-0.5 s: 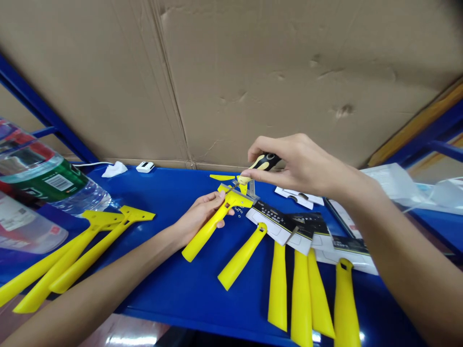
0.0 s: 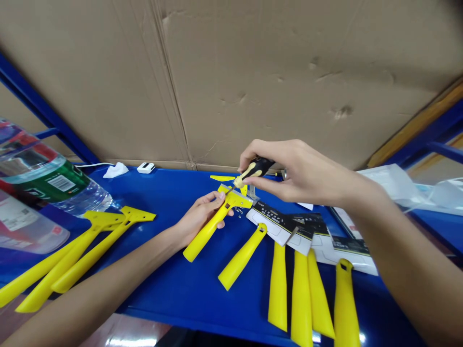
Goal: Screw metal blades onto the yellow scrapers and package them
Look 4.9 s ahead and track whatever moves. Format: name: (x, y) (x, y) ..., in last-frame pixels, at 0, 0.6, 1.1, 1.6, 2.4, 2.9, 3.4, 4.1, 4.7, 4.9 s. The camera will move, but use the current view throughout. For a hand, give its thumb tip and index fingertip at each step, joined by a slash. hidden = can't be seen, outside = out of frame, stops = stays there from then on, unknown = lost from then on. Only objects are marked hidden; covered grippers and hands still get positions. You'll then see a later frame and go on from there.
black and yellow screwdriver: (251, 173) (253, 166) (249, 170) (249, 165) (240, 161) (239, 160) stops
left hand: (229, 194)/(230, 198) (230, 193)/(229, 198) (227, 191)/(228, 196) (228, 192)/(228, 198) (224, 189)/(222, 195) (222, 185)/(220, 192) (225, 189)/(222, 196) (225, 189)/(222, 196) (228, 190)/(224, 196) (229, 191)/(225, 196)
right hand: (250, 180)/(243, 173) (249, 178)/(242, 167) (248, 180)/(237, 168) (245, 177)/(235, 165) (239, 169)/(229, 156) (238, 168)/(230, 159) (231, 167)/(229, 157) stops

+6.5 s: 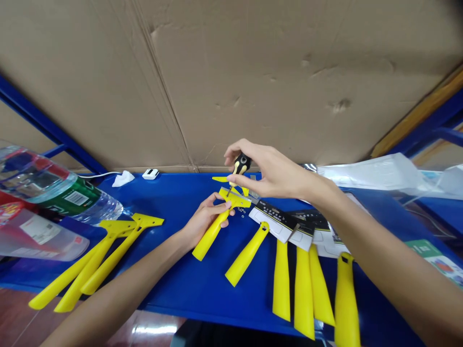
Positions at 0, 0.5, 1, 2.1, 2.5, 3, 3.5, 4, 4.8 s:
black and yellow screwdriver: (239, 167) (238, 174) (236, 176) (251, 170) (297, 149) (285, 169) (291, 152) (279, 168) (305, 138)
yellow scraper: (216, 226) (216, 224) (216, 224) (216, 220) (209, 186) (252, 108) (229, 133) (229, 122) (244, 140)
black and white packaging card: hidden hidden hidden hidden hidden hidden (296, 168) (269, 187) (276, 157)
left hand: (234, 203)/(228, 199) (234, 204)/(227, 198) (233, 204)/(225, 198) (231, 200)/(221, 194) (223, 174)/(207, 161) (273, 78)/(242, 42) (241, 102)/(226, 101) (232, 93)/(211, 85) (244, 120)/(229, 113)
right hand: (233, 180)/(226, 163) (234, 184)/(227, 173) (235, 185)/(223, 176) (247, 180)/(252, 171) (291, 167)/(296, 157) (302, 185)/(293, 176) (297, 168)/(297, 164) (281, 180)/(285, 181) (278, 154)/(285, 151)

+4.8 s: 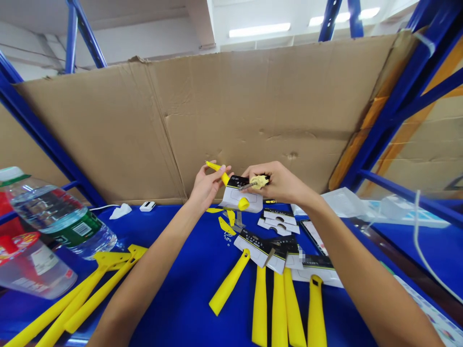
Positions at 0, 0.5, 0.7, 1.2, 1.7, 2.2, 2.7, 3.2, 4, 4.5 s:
black and yellow screwdriver: (258, 182) (257, 186) (255, 194) (253, 198) (258, 190) (283, 160) (296, 148) (287, 164) (276, 167) (287, 153)
yellow scraper: (226, 179) (225, 178) (225, 179) (235, 193) (233, 209) (233, 202) (229, 200) (222, 198) (222, 217) (238, 188)
black and white packaging card: (242, 194) (240, 191) (232, 190) (229, 182) (237, 183) (255, 170) (244, 167) (218, 168) (227, 186) (254, 167)
left hand: (225, 167)/(215, 161) (223, 166)/(213, 164) (223, 165)/(216, 161) (240, 173)/(240, 160) (240, 176)/(235, 191) (248, 178)/(242, 182) (248, 172)/(249, 185) (228, 171)/(220, 191) (241, 194)/(223, 209) (249, 184)/(240, 167)
right hand: (241, 192)/(248, 189) (243, 188)/(258, 189) (246, 184)/(254, 191) (245, 184)/(253, 192) (245, 187)/(258, 189) (252, 168)/(277, 170) (259, 153)/(282, 163) (250, 172)/(275, 176) (239, 176)/(265, 179) (267, 156)/(279, 164)

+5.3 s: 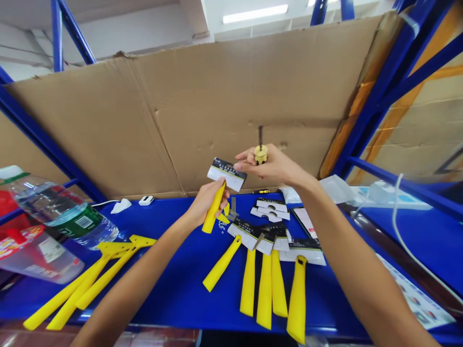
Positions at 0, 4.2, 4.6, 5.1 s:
black and yellow screwdriver: (260, 153) (229, 194) (228, 196) (227, 188)
yellow scraper: (216, 202) (233, 270) stops
black and white packaging card: (227, 174) (242, 234) stops
small yellow clamp plate: hidden (224, 210) (224, 210) (221, 193)
left hand: (228, 177)/(228, 192) (120, 337)/(187, 325) outside (134, 254)/(132, 248)
right hand: (235, 169)/(256, 172) (228, 208)/(233, 204) (230, 211)/(234, 205) (221, 202)/(233, 197)

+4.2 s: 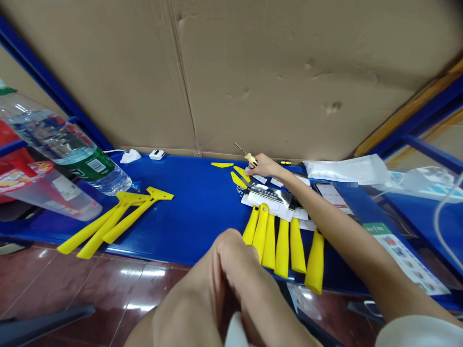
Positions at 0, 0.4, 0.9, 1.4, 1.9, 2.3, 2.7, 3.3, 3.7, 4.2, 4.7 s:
black and yellow screwdriver: (250, 158) (249, 160) (255, 150) (262, 139) (251, 147) (244, 155) (244, 174) (256, 152) (246, 156) (243, 164) (257, 139)
yellow scraper: (136, 215) (136, 215) (142, 212) (209, 171) (228, 176) (217, 174) (211, 173) (214, 174) (218, 178) (217, 175) (221, 176)
small yellow clamp plate: (242, 173) (242, 173) (246, 155) (248, 149) (235, 163) (229, 175) (220, 169) (222, 171) (234, 178) (235, 183) (233, 157)
metal scraper blade: hidden hidden (262, 173) (260, 167) (245, 192) (243, 191) (240, 195) (240, 166) (229, 169) (230, 175) (240, 150)
left hand: (182, 285)/(237, 276) (259, 346)/(268, 302) (153, 204)/(149, 198) (204, 162)/(206, 159) (237, 169)/(227, 168) (230, 166)/(222, 165) (225, 162)/(220, 163) (228, 168)/(223, 165) (236, 180)/(230, 173) (237, 177)/(228, 169) (227, 163)/(226, 170)
right hand: (247, 173)/(252, 170) (249, 176)/(255, 171) (246, 164)/(259, 161) (249, 155)/(264, 151) (242, 166)/(253, 161) (235, 173)/(239, 171) (245, 189)/(245, 185) (250, 170)/(252, 169) (241, 167)/(240, 167) (240, 180)/(241, 176) (245, 158)/(252, 156)

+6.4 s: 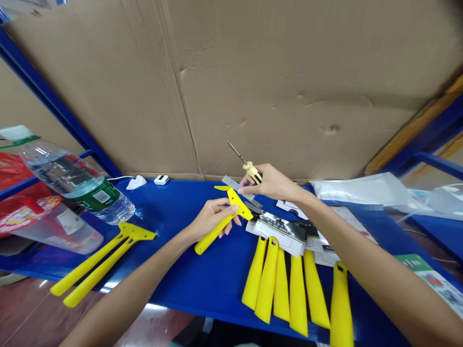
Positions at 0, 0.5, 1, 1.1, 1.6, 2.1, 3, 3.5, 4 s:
black and yellow screwdriver: (251, 171) (250, 177) (250, 177) (250, 177) (250, 177) (249, 177) (255, 177) (252, 205) (270, 192)
yellow scraper: (221, 224) (221, 224) (220, 220) (220, 220) (220, 220) (219, 219) (211, 209) (199, 201) (207, 208)
small yellow clamp plate: (239, 204) (240, 203) (235, 199) (235, 199) (237, 199) (236, 199) (220, 185) (200, 177) (215, 185)
metal scraper blade: (234, 185) (235, 189) (235, 191) (235, 191) (237, 192) (236, 193) (221, 179) (200, 171) (216, 180)
left hand: (241, 205)/(239, 210) (240, 204)/(239, 208) (234, 199)/(234, 205) (235, 199)/(235, 205) (235, 201)/(235, 208) (236, 202)/(236, 209) (221, 188)/(224, 198) (203, 178)/(204, 186) (216, 187)/(217, 193)
right hand: (237, 191)/(243, 188) (238, 196)/(246, 191) (242, 198)/(245, 193) (242, 199)/(245, 193) (243, 198)/(250, 192) (242, 198)/(247, 194) (239, 188)/(259, 193) (249, 220)/(256, 211) (264, 202)/(264, 199)

